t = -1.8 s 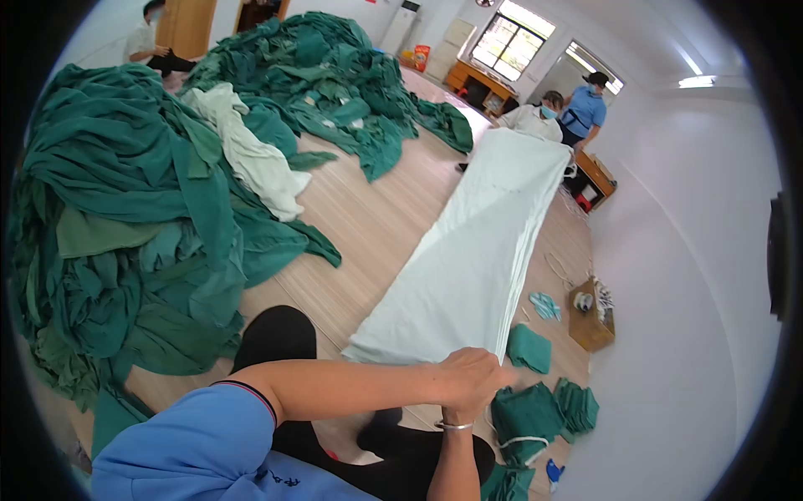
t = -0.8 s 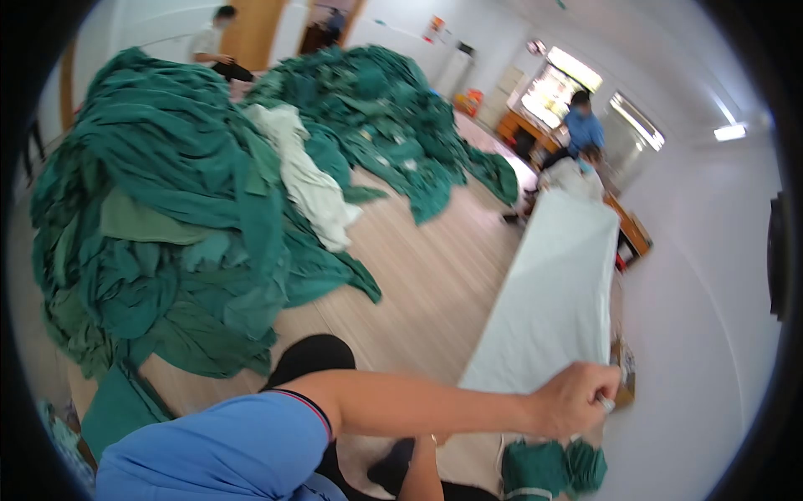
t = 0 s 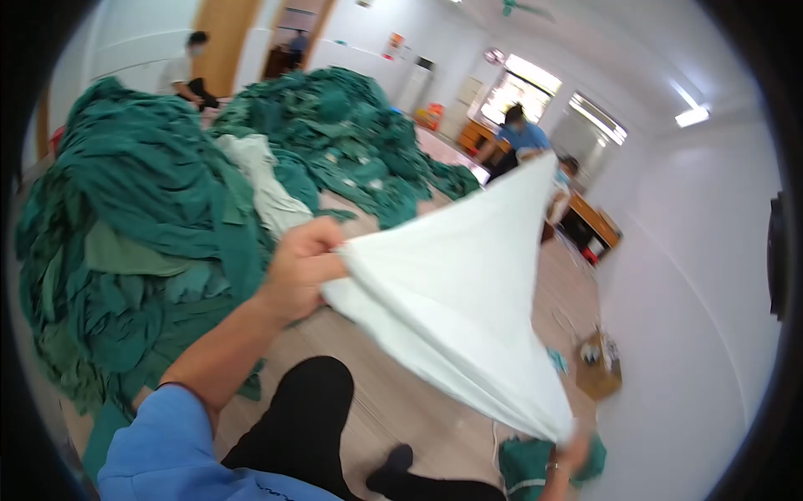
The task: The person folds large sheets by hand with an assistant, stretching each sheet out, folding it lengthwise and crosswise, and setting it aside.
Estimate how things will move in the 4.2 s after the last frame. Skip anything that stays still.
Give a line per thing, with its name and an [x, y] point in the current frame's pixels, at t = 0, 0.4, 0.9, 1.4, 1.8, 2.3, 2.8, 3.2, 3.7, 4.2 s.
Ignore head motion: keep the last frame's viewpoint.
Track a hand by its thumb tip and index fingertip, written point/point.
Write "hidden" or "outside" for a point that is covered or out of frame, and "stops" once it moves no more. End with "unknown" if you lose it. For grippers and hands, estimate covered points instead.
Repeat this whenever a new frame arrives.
pale green sheet: [464, 288] [435, 298] [468, 312] [458, 330] [457, 335] [420, 314] [423, 321] [450, 347] [443, 326] [494, 325]
left hand: [349, 266]/[345, 252] [304, 258]/[299, 254] [260, 272]/[256, 270] [277, 251]/[275, 249] [239, 237]/[246, 237] [262, 154]/[275, 149] [272, 165]/[282, 168] [248, 226]/[248, 226] [250, 239]/[250, 237] [430, 390]/[436, 392]
right hand: [565, 435]/[573, 431] [543, 440]/[539, 438] [577, 465]/[576, 464] [534, 456]/[528, 455] [535, 462]/[534, 457] [463, 457]/[474, 447] [487, 441]/[486, 443] [535, 467]/[532, 470] [544, 460]/[532, 466] [472, 395]/[467, 404]

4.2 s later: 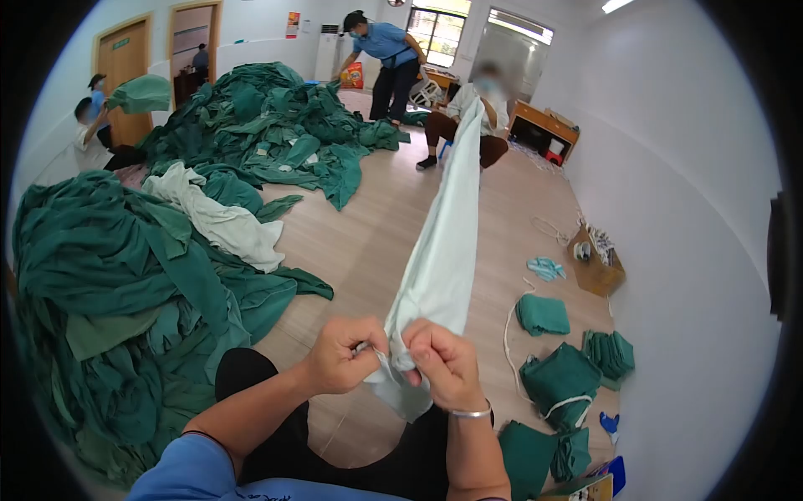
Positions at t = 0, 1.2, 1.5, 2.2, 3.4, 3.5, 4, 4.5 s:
pale green sheet: [443, 257] [363, 237] [367, 254] [434, 251] [370, 264] [371, 270] stops
left hand: [374, 355]/[379, 356] [233, 251]/[231, 245] [228, 296]/[228, 291] [387, 336]/[386, 350] [298, 352]/[293, 355] [299, 365]/[295, 365] [306, 336]/[306, 340] [311, 345]/[317, 355]
right hand: [417, 349]/[416, 361] [400, 321]/[384, 316] [397, 340]/[393, 335] [425, 354]/[412, 346] [376, 391]/[382, 391] [376, 400]/[381, 399] [401, 360]/[400, 364] [396, 357]/[394, 360]

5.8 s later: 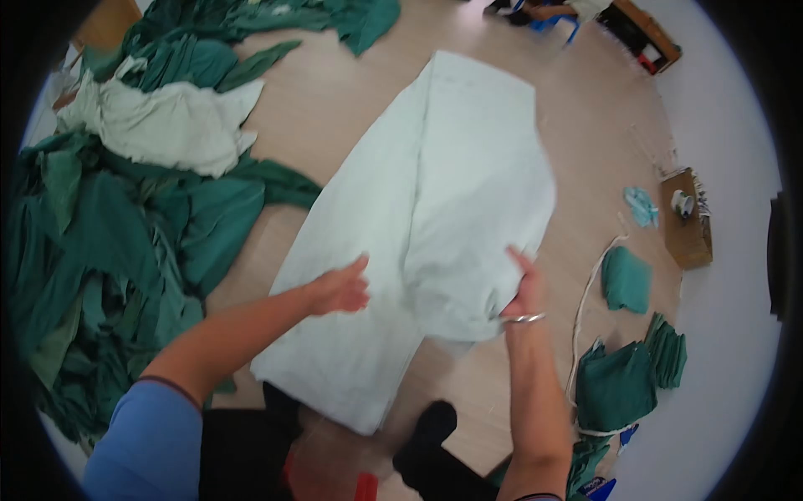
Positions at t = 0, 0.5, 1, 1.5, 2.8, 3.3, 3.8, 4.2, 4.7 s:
pale green sheet: [427, 232] [373, 296] [375, 265] [388, 243] hidden hidden hidden [328, 318] [361, 275]
left hand: [363, 258]/[369, 290] [253, 203]/[277, 196] [260, 317]/[255, 310] [283, 340]/[277, 326] unknown
right hand: [509, 249]/[496, 238] [399, 351]/[403, 314] [396, 389]/[404, 391] [383, 356]/[403, 349] unknown

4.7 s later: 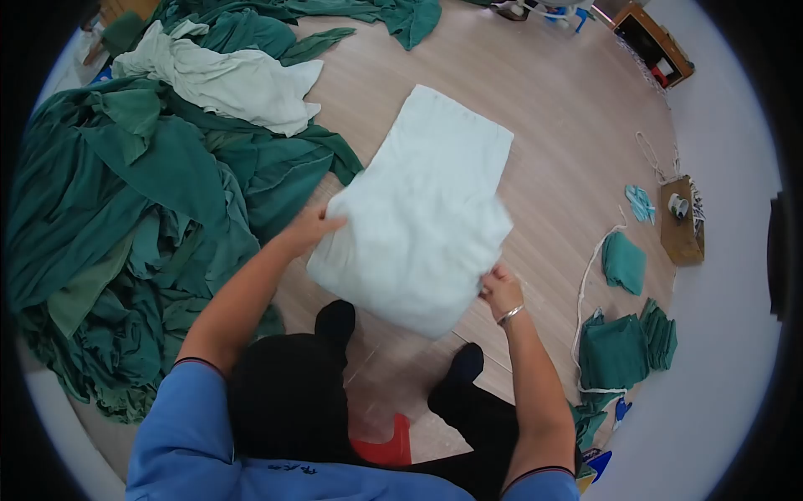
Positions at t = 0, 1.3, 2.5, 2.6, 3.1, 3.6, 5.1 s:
pale green sheet: [420, 225] [430, 196] [469, 146] [537, 195] [468, 478] outside hidden
left hand: [345, 237]/[344, 223] [371, 201]/[360, 187] [492, 192]/[468, 183] [521, 219]/[511, 201] [426, 445]/[436, 417] outside/[624, 480] unknown
right hand: [474, 281]/[473, 271] [466, 231]/[484, 229] [477, 260]/[491, 218] [508, 345]/[524, 278] [552, 472]/[527, 453] outside unknown

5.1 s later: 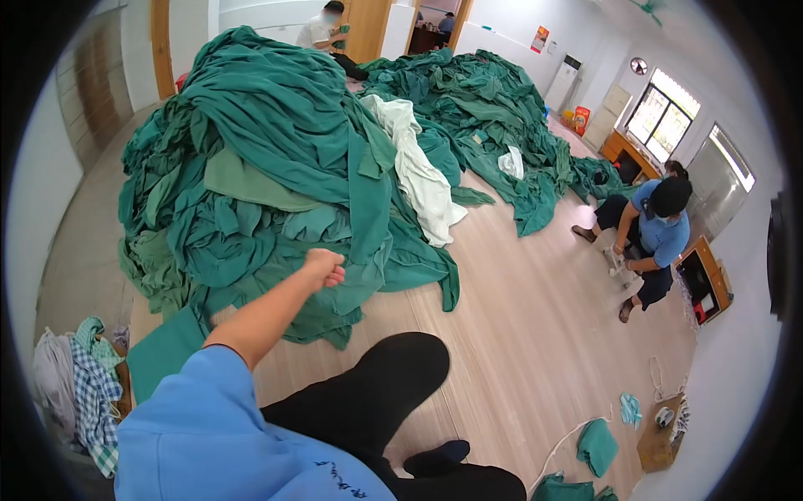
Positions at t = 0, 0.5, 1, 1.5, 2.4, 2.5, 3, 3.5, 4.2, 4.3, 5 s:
pale green sheet: [418, 175] [433, 176] [452, 178] [426, 203] [505, 226] [490, 216] [525, 261] [524, 319] [537, 322] [516, 332] [550, 313]

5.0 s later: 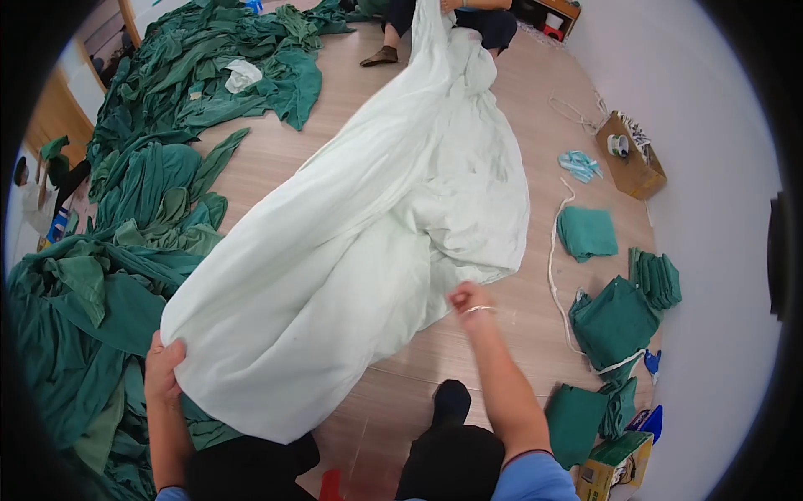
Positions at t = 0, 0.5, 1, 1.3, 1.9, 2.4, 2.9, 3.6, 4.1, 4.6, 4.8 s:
pale green sheet: [370, 238] [379, 258] [414, 272] [391, 260] [428, 243] [365, 239] [400, 243] [395, 260] [385, 246] [410, 208] [399, 233]
left hand: [180, 350]/[191, 317] [177, 329]/[203, 303] [207, 382]/[203, 376] [174, 364]/[175, 355] [253, 401]/[257, 383] [203, 390]/[195, 381] [190, 392]/[181, 393] [252, 365]/[246, 364] [294, 391]/[276, 372] [205, 352]/[206, 356] [191, 369]/[185, 363]
right hand: [458, 291]/[461, 291] [430, 314]/[437, 313] [560, 367]/[567, 361] [506, 386]/[515, 389] [553, 378]/[555, 375] [578, 394]/[577, 395] [542, 427]/[547, 426] [527, 432]/[535, 418] [506, 417]/[512, 415] [584, 390]/[587, 391] [649, 376]/[639, 368]

